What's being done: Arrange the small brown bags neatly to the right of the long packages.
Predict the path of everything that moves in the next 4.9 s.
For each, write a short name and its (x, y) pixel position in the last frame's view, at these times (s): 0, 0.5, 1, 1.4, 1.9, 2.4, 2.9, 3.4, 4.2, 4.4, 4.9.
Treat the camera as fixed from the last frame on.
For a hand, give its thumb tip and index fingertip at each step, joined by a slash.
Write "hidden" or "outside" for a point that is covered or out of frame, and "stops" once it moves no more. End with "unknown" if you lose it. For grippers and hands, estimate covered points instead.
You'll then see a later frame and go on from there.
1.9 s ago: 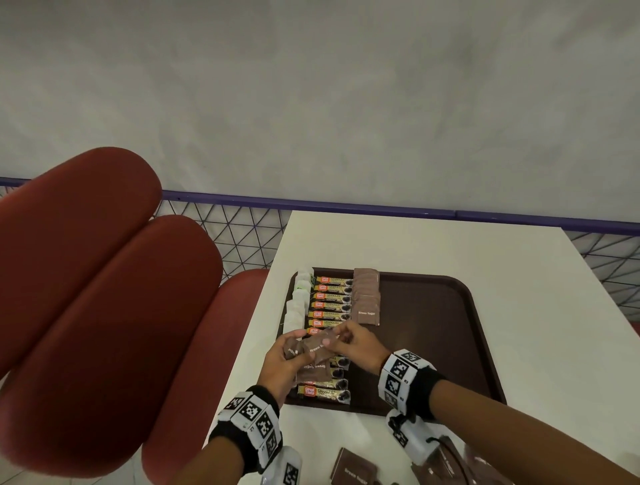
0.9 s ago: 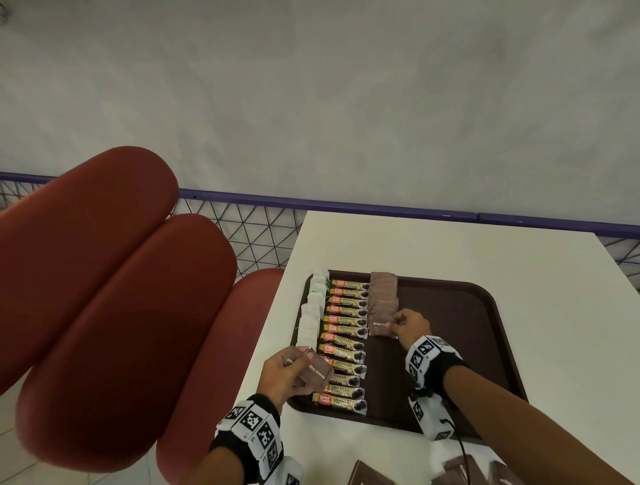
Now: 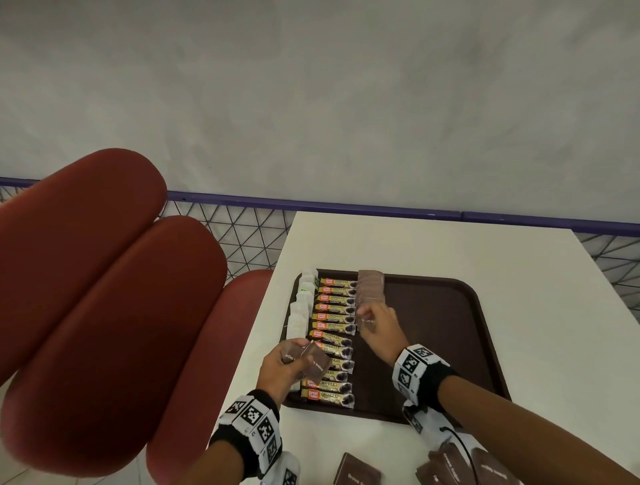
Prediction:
small stack of brown sugar packets: (310, 361) (317, 369) (309, 365) (307, 362) (310, 355) (328, 352) (369, 333) (366, 336) (371, 339) stops
brown sugar packet: hidden (338, 360) (372, 327) (368, 326) (365, 327) (371, 330) hidden hidden hidden hidden hidden
loose pile of brown sugar packets: (447, 470) (447, 470) (447, 470) (447, 470) (447, 470) (447, 470) (447, 470) (447, 470) outside outside outside
left hand: (313, 359)/(309, 344) (321, 360)/(321, 361) (310, 355)/(316, 350) (302, 354)/(300, 347) (307, 359)/(304, 348) (330, 360)/(327, 359) (312, 369)/(314, 362) (315, 384)/(318, 373) outside/(375, 465) outside/(379, 479) outside/(372, 455)
right hand: (363, 327)/(358, 314) (345, 361)/(331, 342) (375, 327)/(381, 325) (374, 324)/(379, 321) (364, 322)/(370, 312) (334, 361)/(342, 355) (383, 331)/(377, 330) (377, 327)/(378, 308) outside/(426, 450) outside/(430, 473) outside

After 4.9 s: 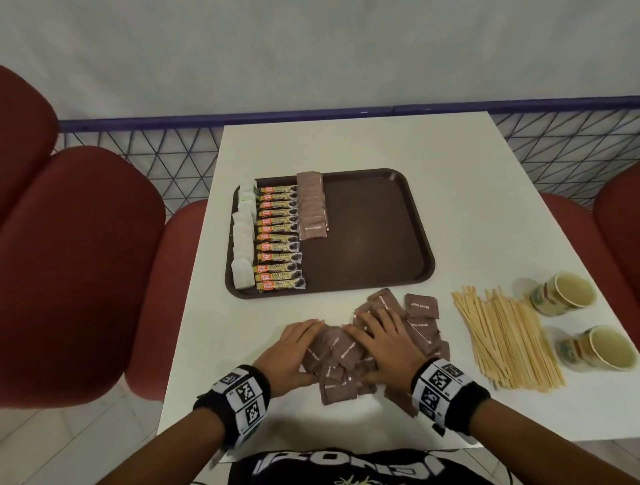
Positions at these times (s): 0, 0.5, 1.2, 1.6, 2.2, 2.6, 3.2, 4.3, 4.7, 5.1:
stack of brown sugar packets: hidden hidden hidden hidden (325, 318) (333, 300) (299, 298) (244, 295) (241, 296) (252, 285)
left hand: (326, 374)/(324, 315) (327, 397)/(322, 321) (322, 372)/(314, 315) (327, 365)/(320, 307) (327, 341)/(321, 296) (278, 278)/(280, 277) (307, 274)/(319, 273) (249, 280)/(255, 273) (247, 284)/(250, 275) (260, 284)/(258, 267)
right hand: (362, 412)/(356, 344) (368, 361)/(354, 300) (342, 326)/(353, 292) (329, 326)/(341, 307) (325, 324)/(321, 296) (333, 310)/(328, 281) (289, 295)/(289, 273) (322, 232)/(326, 233) (318, 234)/(329, 231) (319, 232)/(325, 225)

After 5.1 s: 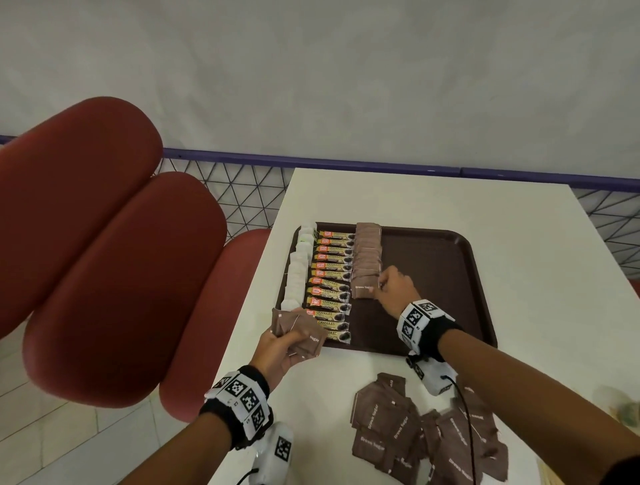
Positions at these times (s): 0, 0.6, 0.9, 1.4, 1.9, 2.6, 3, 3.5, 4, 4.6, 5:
stack of brown sugar packets: (300, 332) (310, 325) (302, 323) (295, 323) (303, 321) (308, 333) (300, 328) (302, 326) (317, 321) (314, 322) (309, 322)
brown sugar packet: hidden (343, 316) (366, 287) (363, 293) (363, 294) (366, 291) hidden hidden hidden hidden hidden
brown sugar packet: hidden hidden hidden hidden hidden (368, 308) (368, 299) (366, 298) (367, 292) hidden hidden
left hand: (308, 333)/(308, 315) (326, 324)/(329, 312) (310, 323)/(313, 313) (303, 320)/(303, 311) (310, 324)/(308, 311) (319, 337)/(323, 324) (308, 325)/(307, 317) (311, 323)/(309, 314) (325, 319)/(325, 309) (319, 324)/(324, 315) (316, 321)/(313, 311)
right hand: (373, 288)/(380, 281) (345, 321)/(356, 315) (374, 291)/(379, 286) (369, 289)/(375, 281) (359, 286)/(365, 274) (371, 310)/(371, 306) (373, 294)/(379, 298) (372, 294)/(384, 285) (336, 318)/(342, 307) (368, 304)/(370, 301) (372, 300)/(376, 297)

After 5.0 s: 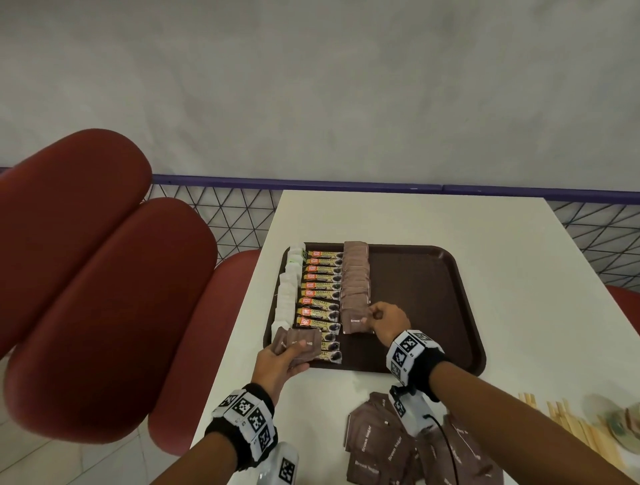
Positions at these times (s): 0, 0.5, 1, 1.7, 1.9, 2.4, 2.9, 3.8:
stack of brown sugar packets: (299, 343) (297, 342) (305, 341) (290, 349) (293, 347) (294, 344) (315, 344) (352, 336)
brown sugar packet: hidden hidden hidden (358, 314) (359, 314) (346, 330) hidden hidden
left hand: (305, 342)/(303, 332) (301, 343)/(300, 334) (313, 343)/(309, 332) (293, 354)/(302, 340) (296, 349)/(301, 337) (296, 345)/(295, 336) (307, 343)/(305, 341) (314, 380)/(317, 368)
right hand: (361, 318)/(365, 315) (359, 317)/(368, 302) (334, 322)/(339, 319) (366, 313)/(368, 314) (365, 308)/(366, 307) (348, 323)/(339, 317) (325, 337)/(325, 321) (358, 331)/(361, 311)

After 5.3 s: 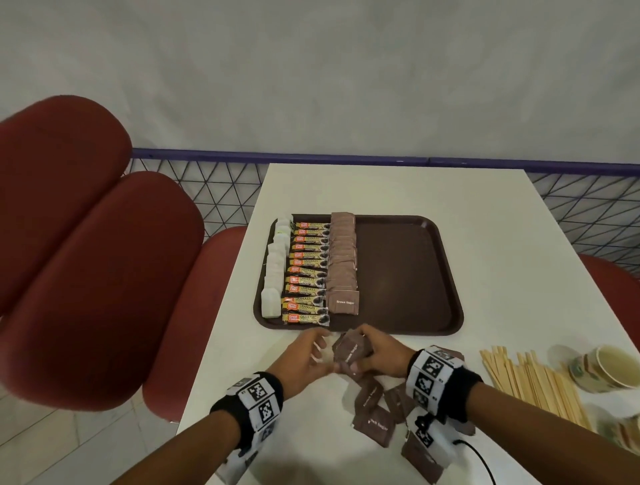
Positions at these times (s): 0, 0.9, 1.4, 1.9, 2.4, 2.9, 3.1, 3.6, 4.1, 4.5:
stack of brown sugar packets: (351, 351) (311, 345) (294, 335) (296, 330) (293, 327) (286, 333) (283, 333) (294, 329) (309, 320) (301, 320)
brown sugar packet: hidden (322, 311) (344, 304) (341, 305) (342, 296) hidden hidden hidden hidden hidden
brown sugar packet: hidden hidden hidden hidden (313, 320) (344, 299) (343, 308) (342, 311) hidden hidden
left hand: (338, 360)/(331, 331) (313, 328)/(319, 323) (293, 324)/(298, 313) (297, 329)/(297, 314) (309, 323)/(307, 308) (293, 325)/(293, 312) (291, 321)/(292, 310) (300, 326)/(299, 311) (322, 316)/(315, 302) (314, 320)/(315, 307)
right hand: (351, 368)/(351, 339) (322, 317)/(325, 311) (350, 307)/(355, 303) (349, 297)/(359, 285) (319, 318)/(322, 307) (349, 302)/(353, 299) (346, 311)/(346, 300) (346, 306)/(357, 285) (344, 303)/(345, 294) (328, 312)/(324, 292)

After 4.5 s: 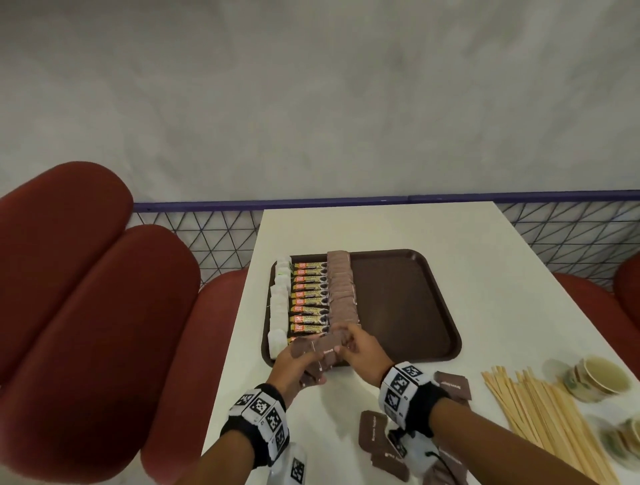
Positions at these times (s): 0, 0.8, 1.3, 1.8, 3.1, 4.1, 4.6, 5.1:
stack of brown sugar packets: (311, 358) (322, 323) (313, 313) (299, 298) (320, 303) (308, 297) stops
brown sugar packet: (334, 340) (386, 305) (379, 265) (362, 256) (359, 255) (359, 255) hidden hidden
brown sugar packet: hidden hidden hidden hidden (340, 294) (368, 255) (360, 258) (362, 259)
left hand: (324, 357)/(323, 343) (331, 323)/(325, 315) (318, 316)/(321, 303) (309, 300)/(305, 290) (333, 299)/(329, 291) (313, 296)/(312, 288) (305, 300)/(307, 289) (309, 298)/(307, 288)
right hand: (337, 347)/(330, 328) (394, 310)/(395, 306) (391, 264)/(387, 257) (374, 254)/(372, 247) (340, 298)/(344, 293) (380, 260)/(377, 254) (373, 262)/(371, 257) (372, 259)/(378, 253)

